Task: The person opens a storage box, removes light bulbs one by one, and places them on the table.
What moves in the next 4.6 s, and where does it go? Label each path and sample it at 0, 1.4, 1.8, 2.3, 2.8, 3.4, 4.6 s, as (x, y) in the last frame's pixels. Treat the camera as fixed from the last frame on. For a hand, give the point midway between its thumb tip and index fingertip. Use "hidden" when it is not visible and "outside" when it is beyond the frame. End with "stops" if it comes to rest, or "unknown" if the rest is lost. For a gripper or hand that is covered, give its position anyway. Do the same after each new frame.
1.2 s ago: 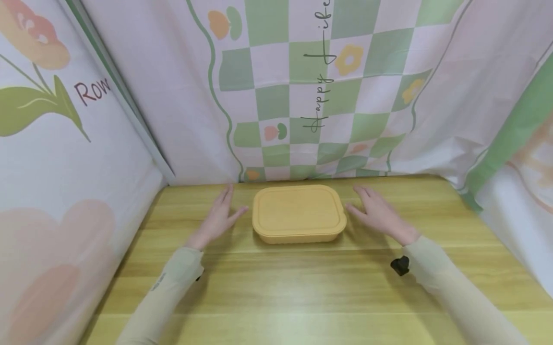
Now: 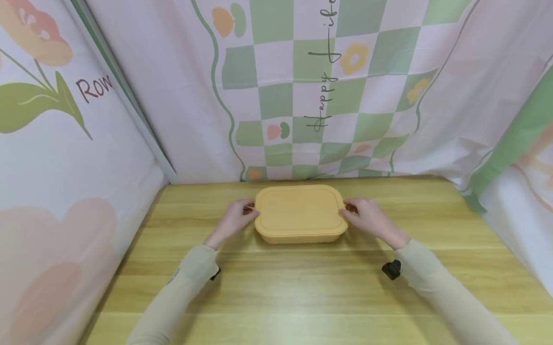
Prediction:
yellow plastic box lid: (301, 211) (301, 210) (301, 209) (302, 208) (301, 206) (293, 205) (237, 215)
left hand: (271, 207) (271, 206) (272, 207) (272, 209) (272, 205) (264, 200) (209, 209)
right hand: (353, 209) (354, 211) (354, 211) (353, 205) (353, 203) (347, 208) (292, 218)

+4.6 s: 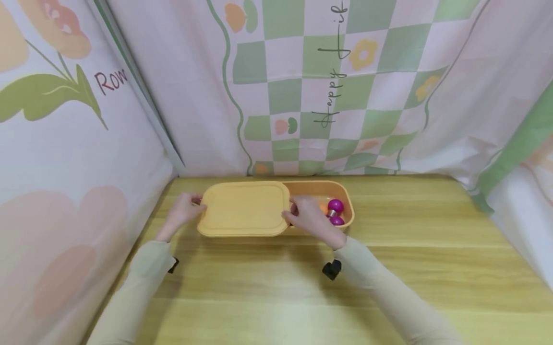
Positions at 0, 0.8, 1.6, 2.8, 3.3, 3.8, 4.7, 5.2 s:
yellow plastic box lid: (245, 208) (209, 210) (205, 218) stops
left hand: (217, 202) (180, 210) (179, 214) (180, 216) (181, 212) (205, 196) (255, 201) (271, 201)
right hand: (298, 212) (260, 218) (253, 222) (253, 227) (248, 226) (249, 213) (295, 206) (321, 204)

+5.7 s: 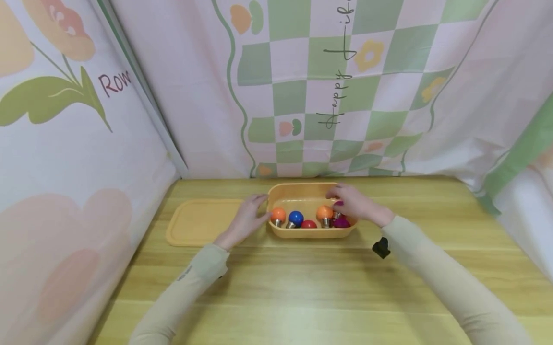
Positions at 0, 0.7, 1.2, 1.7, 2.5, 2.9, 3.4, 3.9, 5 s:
purple light bulb: (340, 206) (339, 208) (338, 209) (339, 205) (362, 181) (380, 188) (385, 195) stops
right hand: (341, 202) (347, 207) (351, 207) (352, 204) (373, 182) (390, 188) (395, 196) stops

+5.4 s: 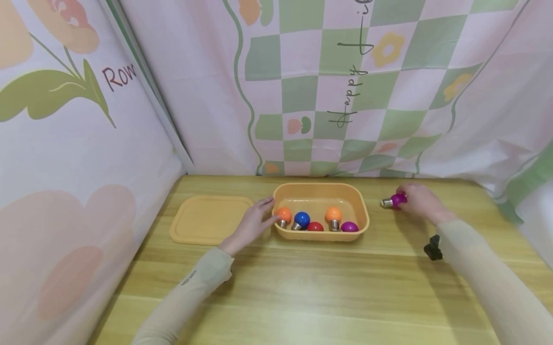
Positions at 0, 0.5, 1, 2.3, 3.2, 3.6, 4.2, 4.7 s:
right hand: (409, 200) (409, 199) (408, 202) (409, 194) (368, 211) (357, 222) (360, 227) (359, 226)

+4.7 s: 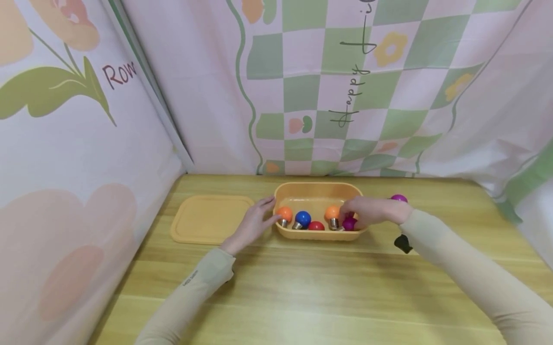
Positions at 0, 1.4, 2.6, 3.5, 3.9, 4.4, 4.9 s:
purple light bulb: (349, 223) (364, 204) (408, 211) (406, 217) (404, 216) stops
right hand: (361, 226) (374, 207) (421, 214) stops

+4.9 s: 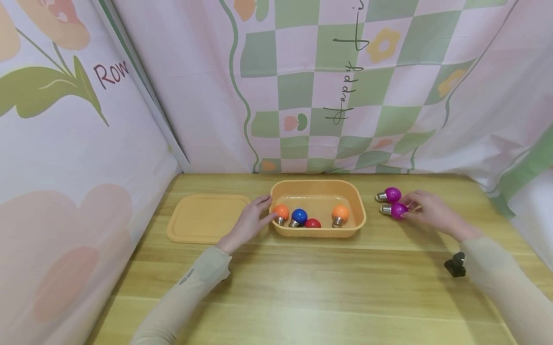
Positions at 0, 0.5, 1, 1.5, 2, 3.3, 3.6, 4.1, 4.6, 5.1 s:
purple light bulb: (397, 211) (397, 209) (397, 204) (396, 204) (396, 203) hidden hidden (400, 200) stops
right hand: (413, 211) (413, 210) (412, 204) (412, 203) (412, 199) (354, 208) (350, 210) (347, 213) (346, 213) (350, 210)

